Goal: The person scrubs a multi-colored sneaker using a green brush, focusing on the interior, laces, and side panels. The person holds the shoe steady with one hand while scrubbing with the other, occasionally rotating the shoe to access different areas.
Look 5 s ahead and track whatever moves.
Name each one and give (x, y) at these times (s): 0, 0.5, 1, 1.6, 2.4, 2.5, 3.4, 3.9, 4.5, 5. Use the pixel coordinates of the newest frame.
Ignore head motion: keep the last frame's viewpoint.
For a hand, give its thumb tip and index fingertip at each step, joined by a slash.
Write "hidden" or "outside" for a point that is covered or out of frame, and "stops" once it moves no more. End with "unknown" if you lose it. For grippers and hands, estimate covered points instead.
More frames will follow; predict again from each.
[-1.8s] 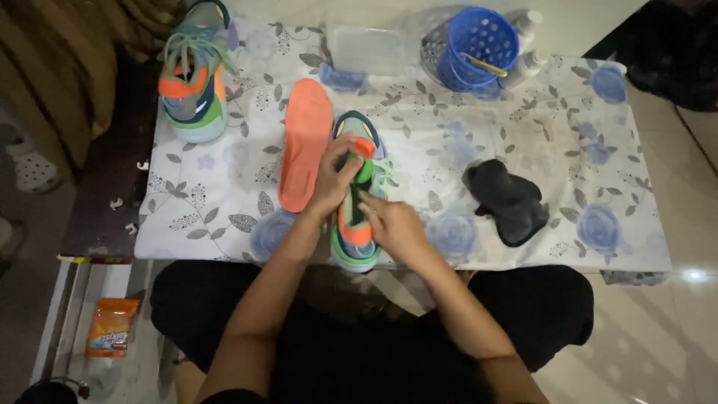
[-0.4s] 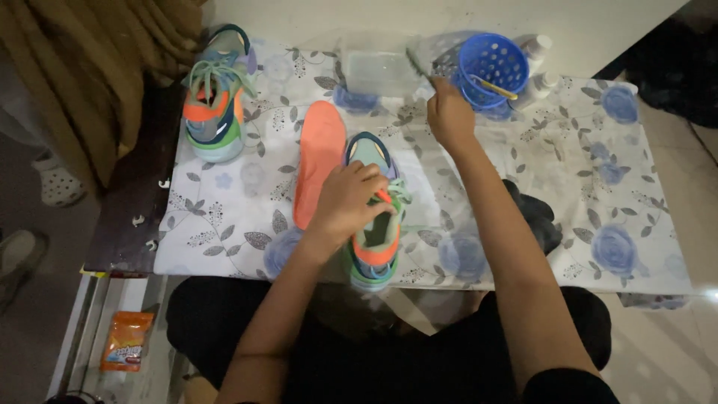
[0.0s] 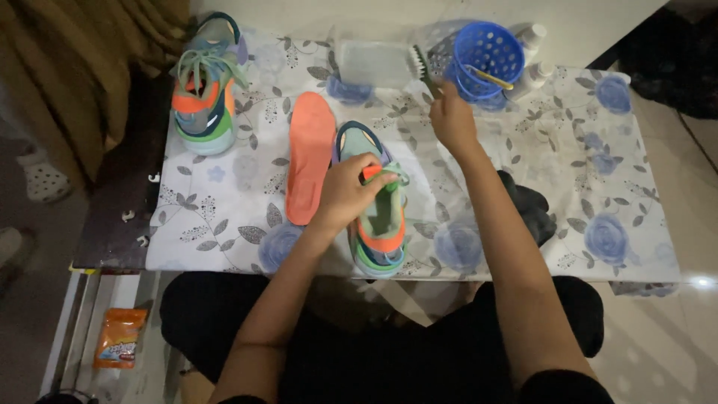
green brush: (427, 76) (401, 220) (383, 222) (390, 222) (394, 224) (384, 222) (402, 226) (378, 221) (383, 222) (392, 222)
left hand: (396, 175)/(377, 177) (386, 169)/(373, 179) (390, 196)/(383, 167) (382, 183)/(374, 176) (383, 175)/(376, 166) (382, 176)/(380, 168) (376, 170)/(375, 158) (380, 173)/(381, 160) (383, 179)/(382, 176) (380, 178)/(384, 168)
right hand: (437, 102)/(439, 86) (424, 239)/(420, 230) (405, 226)/(388, 219) (398, 231)/(414, 235) (411, 232)/(403, 245) (392, 224)/(387, 237) (427, 234)/(425, 252) (383, 232)/(379, 233) (390, 237)/(403, 247) (408, 234)/(408, 241)

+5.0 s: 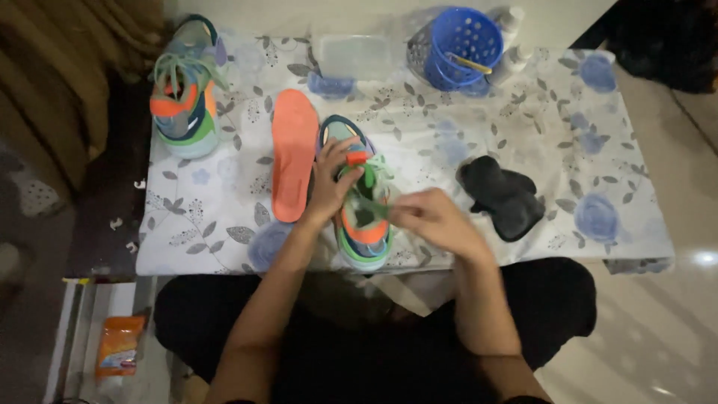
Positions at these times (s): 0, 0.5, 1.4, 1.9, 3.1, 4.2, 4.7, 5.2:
green brush: (377, 208) (370, 209) (383, 216) (369, 212) (381, 230) (370, 220) (360, 207) (382, 212)
right hand: (394, 219)/(394, 225) (378, 224)/(387, 231) (398, 234)/(396, 232) (378, 224)/(386, 230) (398, 243)/(410, 250) (377, 233)/(387, 239) (357, 215)/(370, 221) (391, 216)/(401, 225)

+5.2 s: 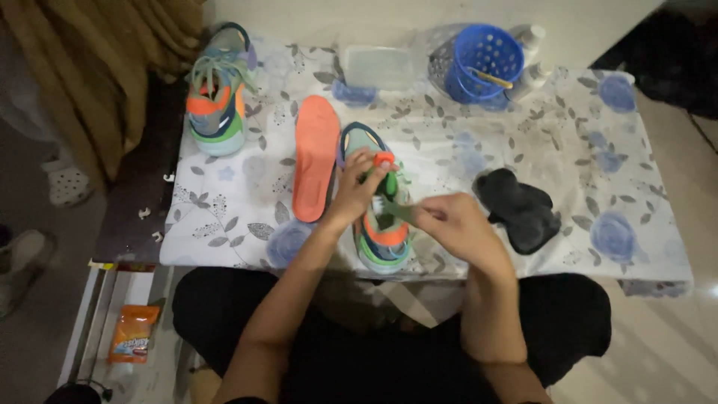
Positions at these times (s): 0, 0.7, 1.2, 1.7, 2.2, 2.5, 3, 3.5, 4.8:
multi-colored sneaker: (376, 198) (377, 198) (375, 197) (374, 198) (372, 197) (372, 196) (372, 198) (370, 198) (382, 176)
green brush: (404, 212) (404, 228) (384, 219) (397, 255) (381, 209) (382, 213) (399, 217) (381, 211) (429, 63)
left hand: (389, 163)/(395, 164) (388, 161)/(396, 164) (387, 160)/(394, 163) (389, 161)/(395, 163) (391, 156)/(393, 159) (393, 159)/(392, 157) (387, 156)/(395, 162) (385, 158)/(394, 163) (384, 196)/(356, 175)
right hand: (412, 216)/(421, 226) (417, 243)/(418, 246) (383, 226)/(392, 230) (390, 275)/(412, 278) (367, 231)/(386, 236) (376, 225)/(384, 225) (409, 226)/(403, 228) (388, 221)/(383, 213) (434, 75)/(435, 67)

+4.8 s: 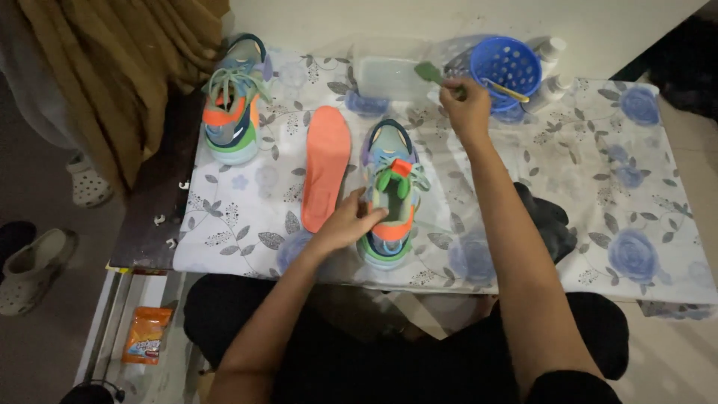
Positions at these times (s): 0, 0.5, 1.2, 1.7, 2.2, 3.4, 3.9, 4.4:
multi-colored sneaker: (389, 193) (390, 191) (381, 187) (404, 189) (398, 185) (423, 195) (420, 190) (421, 187)
green brush: (440, 80) (438, 82) (466, 157) (450, 242) (418, 239) (434, 233) (432, 222) (434, 224)
left hand: (390, 214)/(364, 190) (384, 192)/(369, 168) (393, 208)/(397, 168) (433, 208)/(433, 193) (404, 204)/(417, 171) (422, 203)/(427, 181) (420, 203)/(423, 177) (432, 250)/(401, 195)
right hand: (444, 91)/(445, 83) (446, 99)/(448, 112) (482, 171)/(477, 170) (458, 259)/(462, 249) (426, 252)/(425, 239) (433, 237)/(443, 234) (437, 218)/(441, 220) (426, 226)/(442, 218)

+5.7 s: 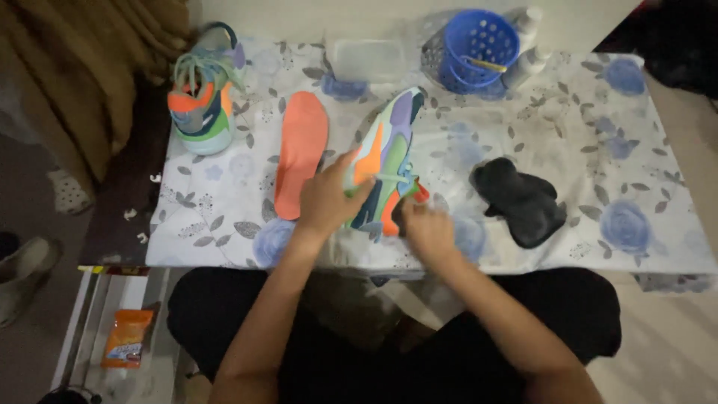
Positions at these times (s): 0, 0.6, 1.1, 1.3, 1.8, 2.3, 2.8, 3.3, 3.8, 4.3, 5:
green brush: (402, 210) (400, 205) (403, 203) (407, 217) (411, 208) (404, 209) (407, 232) (419, 210) (399, 216) (392, 211) (400, 213)
left hand: (380, 180)/(358, 149) (374, 175)/(357, 149) (374, 177)/(355, 147) (379, 180)/(359, 152) (375, 183)/(360, 155) (374, 177)/(356, 151) (377, 180)/(360, 153) (375, 182)/(359, 155) (368, 174)/(366, 148) (364, 170)/(357, 148) (365, 178)/(361, 154)
right hand: (415, 214)/(408, 207) (410, 210)/(409, 213) (407, 219)/(399, 203) (420, 240)/(406, 221) (430, 229)/(416, 205) (415, 234)/(405, 212) (411, 246)/(392, 227) (435, 226)/(422, 212) (408, 228)/(397, 207) (399, 223)/(397, 219) (412, 219)/(405, 204)

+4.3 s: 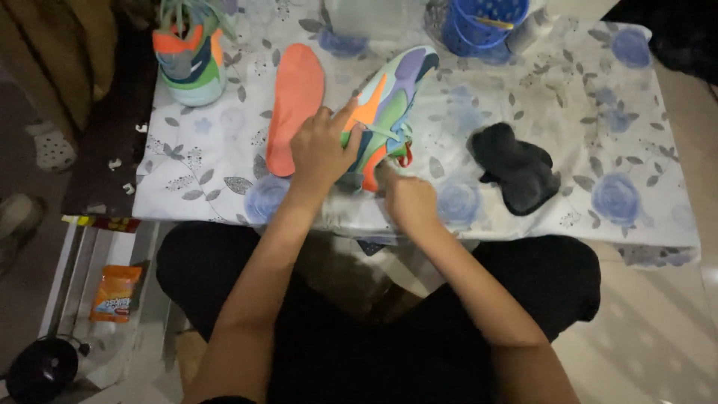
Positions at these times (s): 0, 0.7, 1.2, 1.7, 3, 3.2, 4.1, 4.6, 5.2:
green brush: (386, 175) (393, 177) (388, 177) (384, 187) (381, 197) (398, 170) (399, 158) (394, 173) (389, 188)
right hand: (392, 187)/(390, 184) (406, 183)/(399, 168) (400, 183)/(386, 170) (400, 198)/(385, 183) (374, 205)/(369, 204) (394, 163)/(392, 162) (395, 148)/(387, 146) (395, 187)/(387, 181) (396, 196)/(398, 198)

